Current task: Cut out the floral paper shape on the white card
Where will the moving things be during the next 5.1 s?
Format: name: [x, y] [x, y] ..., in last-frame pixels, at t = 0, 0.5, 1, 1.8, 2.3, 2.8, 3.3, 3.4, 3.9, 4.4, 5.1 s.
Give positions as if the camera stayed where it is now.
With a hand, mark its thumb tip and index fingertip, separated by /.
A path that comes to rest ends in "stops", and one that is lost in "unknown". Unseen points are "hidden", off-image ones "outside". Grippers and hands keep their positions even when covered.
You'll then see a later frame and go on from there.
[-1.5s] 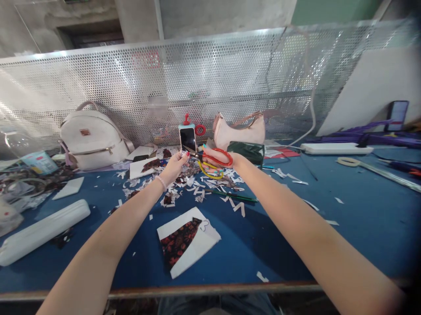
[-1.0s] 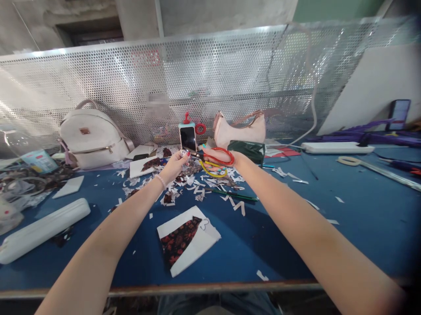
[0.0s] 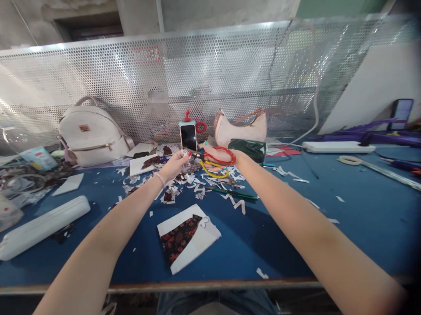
left hand: [193, 154]/[188, 158] [195, 156]/[190, 159] [194, 157]/[191, 160] [193, 150]/[189, 158] [194, 153]/[190, 158] [194, 155]/[188, 161] [194, 149]/[191, 157] [194, 150]/[190, 157] [193, 150]/[187, 157] [194, 150]/[189, 159] [195, 143]/[189, 152]

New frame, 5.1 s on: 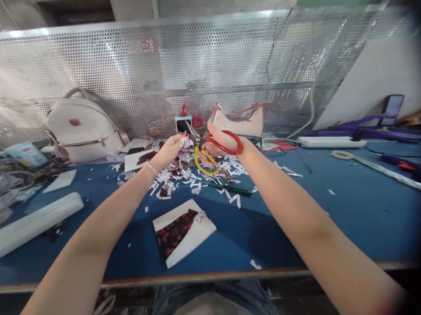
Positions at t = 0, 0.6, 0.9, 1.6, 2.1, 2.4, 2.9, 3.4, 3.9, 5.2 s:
red and yellow scissors: [209, 148] [213, 144] [218, 152] [219, 163] stops
small pale lilac paper piece: [185, 143] [190, 152] [188, 146] [191, 138] [188, 138] [191, 140] [193, 140] [190, 141] [192, 151] [191, 155]
left hand: [190, 138]/[184, 147] [198, 148]/[191, 158] [190, 151]/[193, 148] [191, 147]/[196, 133] [190, 145]/[192, 131] [195, 149]/[197, 132] [192, 147]/[192, 137] [182, 142]/[184, 137] [194, 150]/[193, 151] [185, 153]/[184, 161]

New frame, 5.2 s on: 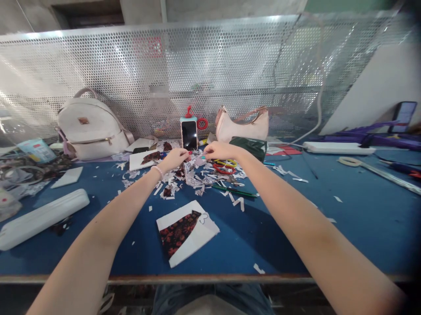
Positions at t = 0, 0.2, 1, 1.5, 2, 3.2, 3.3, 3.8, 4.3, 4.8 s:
left hand: [189, 154]/[188, 162] [191, 154]/[191, 161] [192, 149]/[190, 156] [190, 149]/[189, 157] [194, 154]/[193, 159] [188, 146]/[187, 155] [185, 142]/[188, 153] [192, 153]/[192, 156] [199, 158]/[199, 162] [197, 160]/[199, 163]
right hand: [206, 159]/[209, 161] [205, 159]/[209, 161] [195, 155]/[197, 155] [199, 161]/[197, 158] [201, 162]/[197, 160] [200, 152]/[202, 158] [201, 149]/[201, 156] [204, 147]/[204, 154] [198, 150]/[198, 151] [202, 147]/[202, 151]

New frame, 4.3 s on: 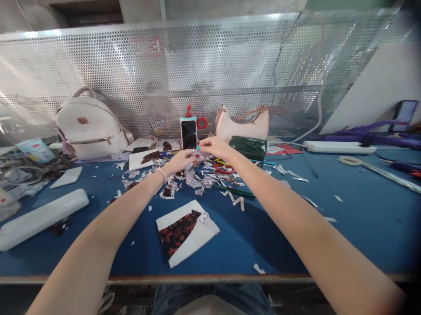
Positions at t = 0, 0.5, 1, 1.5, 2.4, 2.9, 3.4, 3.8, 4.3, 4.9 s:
small pale lilac paper piece: [199, 154] [199, 155] [200, 156] [199, 157] [200, 160] stops
left hand: [199, 158]/[199, 161] [197, 159]/[199, 163] [199, 160]/[200, 162] [199, 161]/[200, 164] [198, 162]/[198, 166] [199, 162]/[199, 167] [200, 163]/[198, 168] stops
right hand: [198, 149]/[197, 151] [202, 146]/[202, 151] [201, 150]/[203, 152] [202, 153]/[202, 155] [205, 153]/[206, 157] [201, 157]/[200, 159] [202, 158]/[199, 158] [204, 158]/[200, 159] [205, 161]/[202, 162] [205, 161]/[202, 162]

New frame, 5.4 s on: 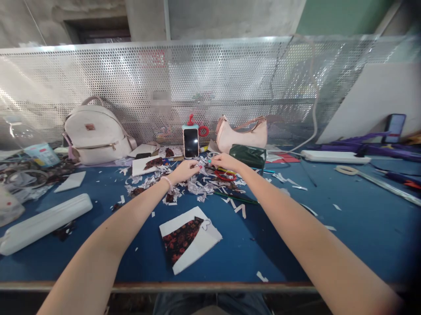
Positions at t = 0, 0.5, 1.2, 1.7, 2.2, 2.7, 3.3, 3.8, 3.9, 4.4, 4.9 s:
small pale lilac paper piece: [205, 165] [201, 158] [206, 222] [210, 222] [231, 184] [238, 182] hidden hidden hidden hidden hidden
long white-backed floral paper strip: hidden hidden [192, 173] [192, 173] [192, 173] [193, 168] [189, 165] [191, 169] [192, 171] [191, 179] [193, 148]
left hand: [200, 168]/[197, 174] [199, 160]/[199, 164] [199, 212]/[202, 223] [199, 215]/[197, 225] [186, 186]/[191, 189] [185, 172]/[192, 170] [175, 165]/[178, 164] [178, 169]/[178, 168] [177, 171]/[178, 173] [177, 180]/[182, 180] [172, 156]/[175, 154]
right hand: [210, 163]/[212, 168] [205, 155]/[205, 157] [219, 229]/[210, 232] [223, 220]/[216, 223] [237, 187]/[232, 188] [245, 181]/[241, 183] [213, 183]/[208, 173] [203, 173]/[200, 173] [208, 172]/[203, 172] [206, 180]/[201, 181] [212, 141]/[209, 140]

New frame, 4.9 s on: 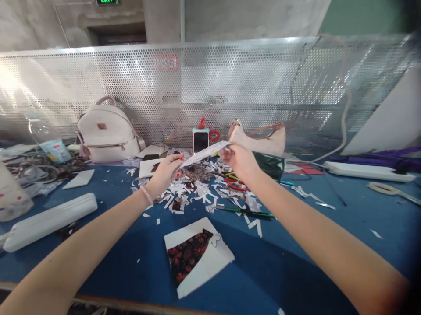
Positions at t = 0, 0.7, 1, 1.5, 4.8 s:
long white-backed floral paper strip: [205, 153] [203, 179] [207, 180] stops
left hand: [182, 160]/[185, 158] [189, 181]/[193, 178] [193, 190]/[199, 192] [195, 194]/[201, 195] unknown
right hand: [226, 147]/[223, 145] [231, 189]/[227, 192] stops

